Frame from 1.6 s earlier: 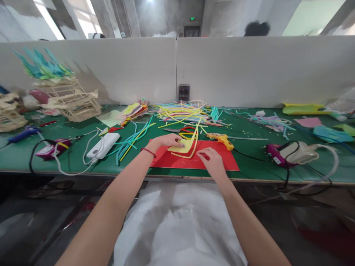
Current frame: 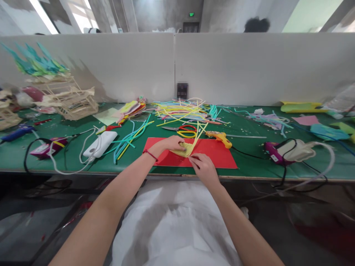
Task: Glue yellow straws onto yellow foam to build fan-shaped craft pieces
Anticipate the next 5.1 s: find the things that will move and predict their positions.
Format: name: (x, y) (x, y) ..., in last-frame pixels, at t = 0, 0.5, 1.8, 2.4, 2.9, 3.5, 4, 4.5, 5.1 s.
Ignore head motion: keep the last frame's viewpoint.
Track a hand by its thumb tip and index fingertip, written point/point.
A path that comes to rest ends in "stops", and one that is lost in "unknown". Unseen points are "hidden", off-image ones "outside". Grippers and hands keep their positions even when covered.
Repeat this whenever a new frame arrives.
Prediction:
left hand: (185, 150)/(180, 149) (183, 147)/(184, 145) (189, 157)/(187, 155) stops
right hand: (192, 160)/(188, 159) (191, 160)/(187, 160) (197, 142)/(193, 139) (196, 143)/(196, 143) (196, 142)/(193, 144) (195, 148)/(192, 148) (200, 150)/(194, 143) (198, 154)/(193, 144) (198, 156)/(191, 147)

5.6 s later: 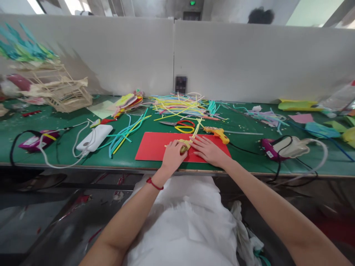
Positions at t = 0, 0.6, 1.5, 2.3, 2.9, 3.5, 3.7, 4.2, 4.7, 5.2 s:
left hand: (186, 152)/(186, 148) (186, 151)/(185, 148) (183, 153)/(183, 152) (182, 152)/(185, 153) (182, 152)/(184, 153) (183, 153)/(184, 152) (183, 153)/(184, 152) (183, 152)/(184, 152) (180, 148)/(182, 147) (168, 137)/(169, 134)
right hand: (194, 153)/(187, 144) (196, 154)/(188, 149) (194, 158)/(187, 152) (193, 158)/(186, 153) (194, 157)/(187, 152) (199, 142)/(193, 138) (197, 143)/(191, 141) (223, 134)/(224, 133) (207, 137)/(205, 136) (200, 138)/(200, 134)

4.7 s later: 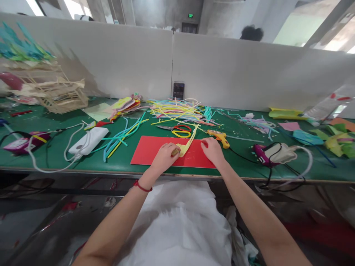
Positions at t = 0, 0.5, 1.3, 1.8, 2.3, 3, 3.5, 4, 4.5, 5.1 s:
left hand: (177, 153)/(179, 152) (165, 141)/(166, 139) (172, 143)/(172, 142) (181, 148)/(186, 143) (182, 152)/(186, 146) (182, 152)/(187, 146) (174, 140)/(178, 140) (176, 149)/(180, 147) stops
right hand: (203, 142)/(201, 141) (196, 143)/(197, 139) (195, 144)/(195, 139) (198, 149)/(187, 141) (198, 150)/(185, 143) (194, 148)/(186, 141) (195, 147)/(187, 139) (189, 156)/(185, 150) stops

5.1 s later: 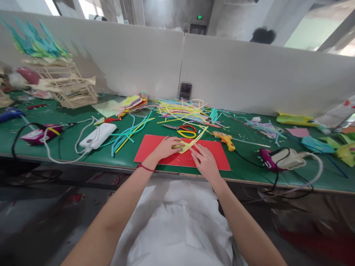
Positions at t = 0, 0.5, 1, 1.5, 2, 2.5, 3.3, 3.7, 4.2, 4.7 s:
yellow foam fan piece with straws: (184, 146) (184, 147) (183, 147) (182, 147) (182, 146) (182, 143) (182, 145) (183, 137) (180, 136) (180, 136)
yellow hot glue gun: (225, 139) (225, 139) (225, 139) (225, 139) (225, 139) (225, 139) (225, 139) (226, 137) (230, 132) (203, 131)
left hand: (181, 149)/(185, 146) (181, 149)/(185, 146) (180, 144)/(183, 139) (176, 143)/(173, 144) (178, 141)/(174, 141) (176, 138)/(172, 139) (187, 147)/(183, 148) (188, 139)/(184, 138) (184, 133)/(181, 132) (184, 135)/(180, 133)
right hand: (193, 156)/(188, 150) (190, 158)/(185, 152) (190, 158)/(186, 151) (196, 143)/(198, 138) (203, 134)/(202, 134) (199, 134)/(198, 139) (188, 124)/(183, 132) (227, 136)/(231, 137) (229, 133)/(233, 136) (196, 132)/(201, 134)

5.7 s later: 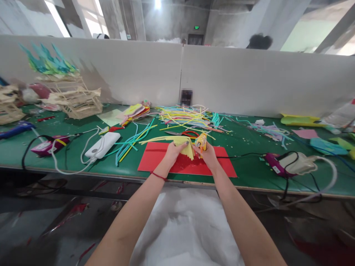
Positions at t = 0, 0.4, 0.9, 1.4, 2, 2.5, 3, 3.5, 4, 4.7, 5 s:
yellow foam fan piece with straws: (184, 144) (182, 143) (180, 142) (177, 141) (177, 142) (176, 141) (174, 140) (173, 139) (171, 139) stops
left hand: (188, 142)/(187, 140) (187, 141)/(185, 139) (183, 140)/(181, 137) (180, 139)/(178, 137) (180, 139)/(178, 137) (179, 138)/(177, 136) (177, 137)/(176, 135) (177, 136)/(175, 134) (174, 135)/(173, 132) (173, 134)/(171, 132) (171, 133)/(169, 132)
right hand: (192, 147)/(195, 144) (197, 142)/(201, 140) (195, 144)/(204, 141) (195, 148)/(200, 142) (196, 148)/(201, 144) stops

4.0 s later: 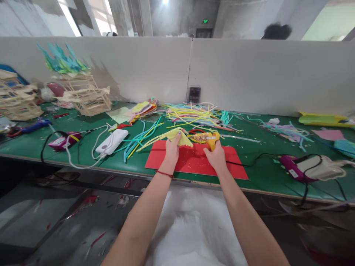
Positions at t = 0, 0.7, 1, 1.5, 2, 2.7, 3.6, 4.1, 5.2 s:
yellow foam fan piece with straws: (179, 137) (177, 136) (176, 136) (175, 136) (174, 136) (174, 136) (187, 140) (187, 141) (184, 139)
yellow hot glue gun: (207, 137) (208, 138) (208, 138) (208, 139) (208, 139) (208, 139) (228, 138) (232, 141) (232, 141)
left hand: (182, 133)/(180, 130) (180, 131)/(178, 129) (179, 131)/(177, 129) (177, 131)/(175, 129) (177, 131)/(174, 129) (176, 131)/(173, 128) (190, 136)/(188, 134) (190, 136)/(188, 135) (188, 136)/(185, 134)
right hand: (205, 148)/(209, 143) (206, 148)/(210, 142) (206, 148)/(210, 144) (207, 148)/(211, 143) (207, 149)/(211, 143) (207, 149)/(212, 143) (224, 136)/(226, 139) (198, 148)/(196, 148) (202, 146)/(202, 148)

